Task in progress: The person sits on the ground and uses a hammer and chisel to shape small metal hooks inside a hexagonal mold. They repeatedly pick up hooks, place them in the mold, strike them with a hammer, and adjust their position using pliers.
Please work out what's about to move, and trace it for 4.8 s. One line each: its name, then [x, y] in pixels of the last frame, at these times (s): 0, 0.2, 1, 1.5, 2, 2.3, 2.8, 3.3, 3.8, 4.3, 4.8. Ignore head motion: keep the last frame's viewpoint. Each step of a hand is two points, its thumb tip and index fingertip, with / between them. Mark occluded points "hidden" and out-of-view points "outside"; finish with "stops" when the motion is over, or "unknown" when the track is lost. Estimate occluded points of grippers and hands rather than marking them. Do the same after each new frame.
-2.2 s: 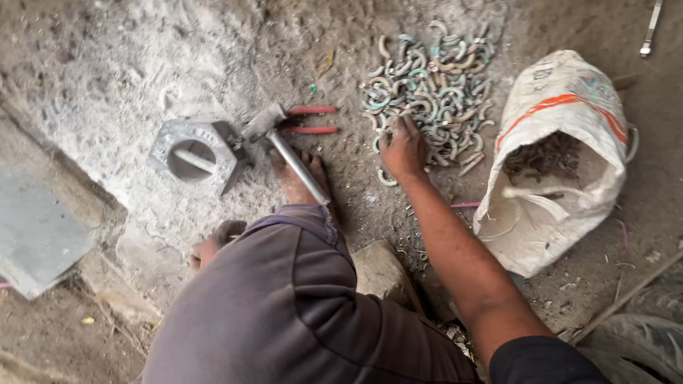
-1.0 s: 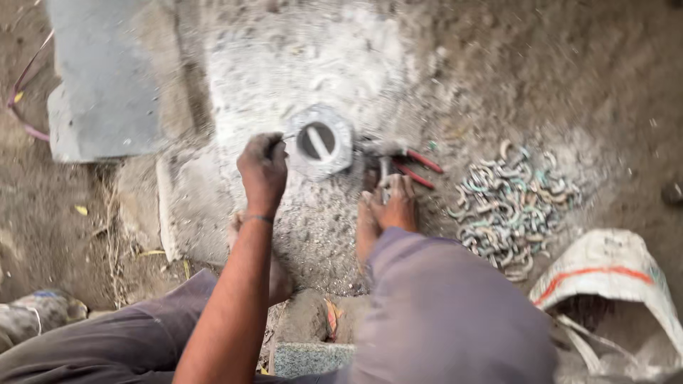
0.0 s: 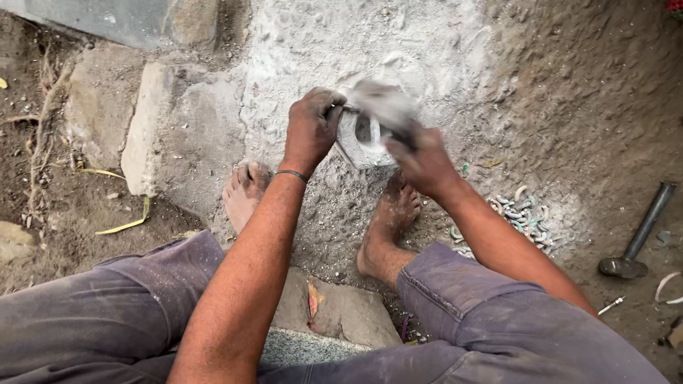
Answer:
small steel-handled hammer: [391, 115] [391, 101] [398, 124] [381, 124] [432, 121] [409, 100] [379, 119] [383, 116] [381, 117] [383, 111] [385, 117]
right hand: [392, 137]/[394, 138] [393, 127]/[394, 133] [392, 143]/[395, 141] [384, 139]/[389, 128] [415, 141]/[409, 128] [403, 130]/[407, 140] [378, 140]/[389, 142] [389, 134]/[397, 134] [382, 140]/[392, 144] [387, 132]/[398, 138] [390, 136]/[401, 140]

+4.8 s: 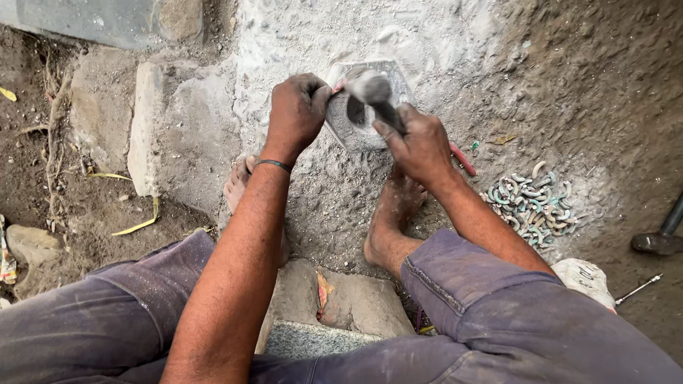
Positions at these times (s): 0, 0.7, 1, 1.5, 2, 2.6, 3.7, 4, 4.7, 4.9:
small steel-handled hammer: [378, 100] [389, 92] [401, 77] [417, 69] [397, 89] [389, 169] [392, 163] [387, 149] hidden hidden
small curved metal hook piece: [337, 86] [340, 85] [338, 86] [338, 92] [336, 96] hidden [380, 146] hidden hidden hidden
left hand: [328, 89]/[325, 93] [330, 87]/[329, 90] [325, 90]/[323, 88] [325, 97]/[326, 92] [325, 95]/[325, 91] [340, 110]/[350, 107] [357, 146]/[368, 121] [376, 149]/[366, 113] [331, 135]/[338, 121] [340, 133]/[345, 123]
right hand: [381, 121]/[394, 124] [380, 114]/[388, 115] [397, 111]/[401, 108] [402, 108]/[403, 119] [388, 119]/[390, 117] [379, 192]/[394, 194] [389, 170]/[395, 152] [376, 146]/[376, 134] [386, 111]/[388, 112] [381, 113]/[387, 114]

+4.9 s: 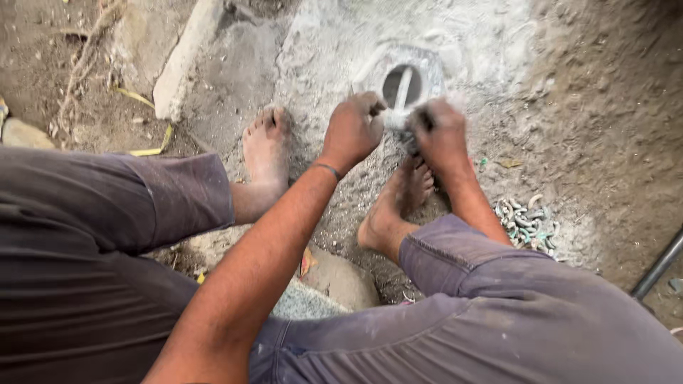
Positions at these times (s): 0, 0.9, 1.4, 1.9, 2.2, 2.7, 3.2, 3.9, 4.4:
small steel-handled hammer: hidden hidden [431, 152] [434, 167] [465, 139] [445, 86] [460, 67] [433, 79] [428, 86]
small curved metal hook piece: hidden [402, 116] [379, 90] [385, 77] [387, 73] [388, 74] [386, 70] [376, 72] [379, 78]
left hand: [375, 120]/[381, 112] [398, 119]/[400, 112] [372, 88]/[372, 81] [375, 74]/[370, 76] [378, 74]/[370, 78] [376, 77]/[371, 77] stops
right hand: [415, 114]/[420, 115] [407, 128]/[413, 118] [432, 181]/[445, 170] [430, 185]/[437, 184] [456, 159]/[452, 158] [432, 108]/[433, 114] [440, 94]/[436, 108] [423, 103]/[424, 117] [416, 104]/[420, 116]

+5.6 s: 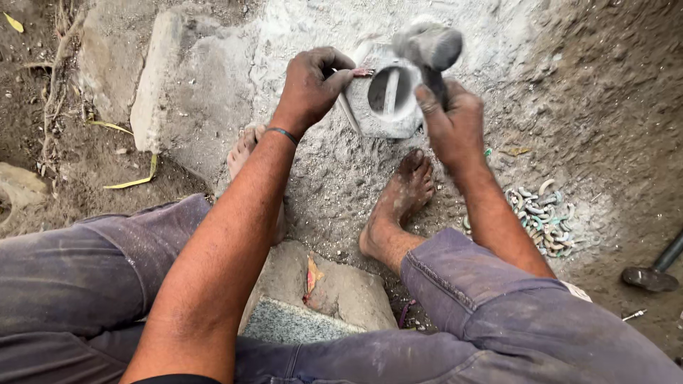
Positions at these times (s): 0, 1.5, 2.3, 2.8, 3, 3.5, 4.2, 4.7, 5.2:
small steel-handled hammer: [430, 62] [382, 178] stops
small curved metal hook piece: [362, 73] [415, 123] [417, 105] [415, 106] [414, 106] [411, 108] [403, 107] stops
left hand: [351, 71]/[349, 70] [411, 137]/[410, 133] [348, 85]/[349, 81] [363, 89]/[363, 78] [363, 88]/[363, 78] [365, 96]/[366, 84] [377, 104]/[378, 92] [375, 105]/[377, 96] [387, 119]/[400, 95]
right hand: [419, 89]/[425, 108] [421, 122]/[422, 119] [410, 110]/[419, 112] [405, 116]/[418, 117] [403, 120]/[413, 120] [410, 119]/[419, 116] [401, 118]/[413, 120] [402, 119]/[412, 119] [401, 125]/[411, 121]

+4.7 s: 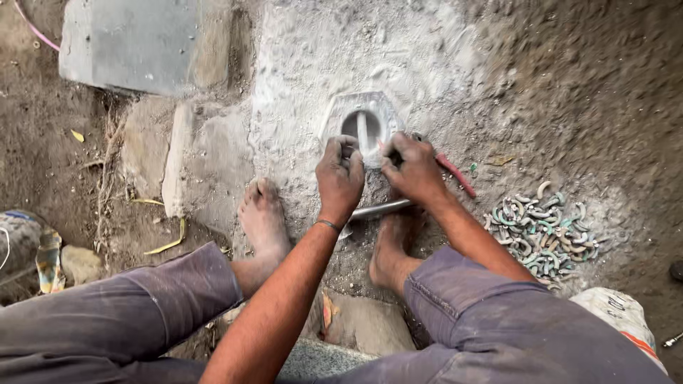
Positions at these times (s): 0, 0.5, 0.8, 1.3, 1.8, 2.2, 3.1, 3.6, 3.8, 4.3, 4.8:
red-handled pliers: [448, 166] [448, 166] [448, 166] [433, 166] [427, 186] [409, 188] [389, 188] [413, 202] [422, 195] [441, 179] [433, 173]
small curved metal hook piece: [381, 146] [380, 147] [376, 159] [360, 148] [360, 139] [367, 147] [345, 121] [326, 120] [319, 120] [300, 119] [298, 130]
left hand: [356, 148]/[356, 140] [366, 159]/[370, 137] [371, 163]/[378, 145] [348, 141]/[364, 138] [350, 134]/[364, 132] [353, 137]/[369, 136] [333, 109]/[344, 116] [235, 34]/[247, 49] [191, 10]/[198, 29] [304, 123]/[301, 122] [302, 131]/[300, 130]
right hand: [385, 155]/[393, 153] [383, 160]/[389, 156] [385, 167]/[391, 159] [434, 195]/[460, 174] [415, 200]/[412, 193] [402, 202]/[407, 196] [384, 209]/[390, 218] [405, 218]/[410, 230] [412, 210]/[411, 211] [433, 195]/[438, 193] [427, 194]/[440, 184]

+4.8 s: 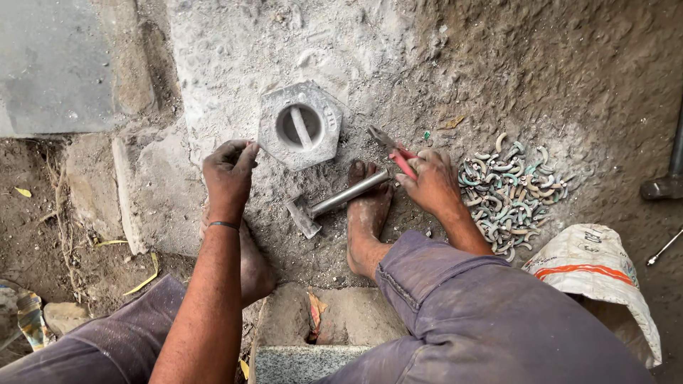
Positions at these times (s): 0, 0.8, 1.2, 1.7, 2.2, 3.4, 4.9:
small curved metal hook piece: [251, 143] [262, 129] [261, 123] [285, 120] [345, 150] hidden hidden
left hand: [254, 143]/[253, 142] [261, 131]/[262, 126] [263, 129]/[264, 123] [290, 127]/[291, 119] [349, 158]/[352, 150] [387, 192]/[395, 168] [376, 193]/[379, 181]
right hand: [399, 177]/[410, 164] [352, 114]/[346, 106] [347, 115]/[351, 114] [406, 204]/[409, 210] [425, 252]/[428, 253] [469, 288]/[470, 289] [448, 206]/[458, 197]

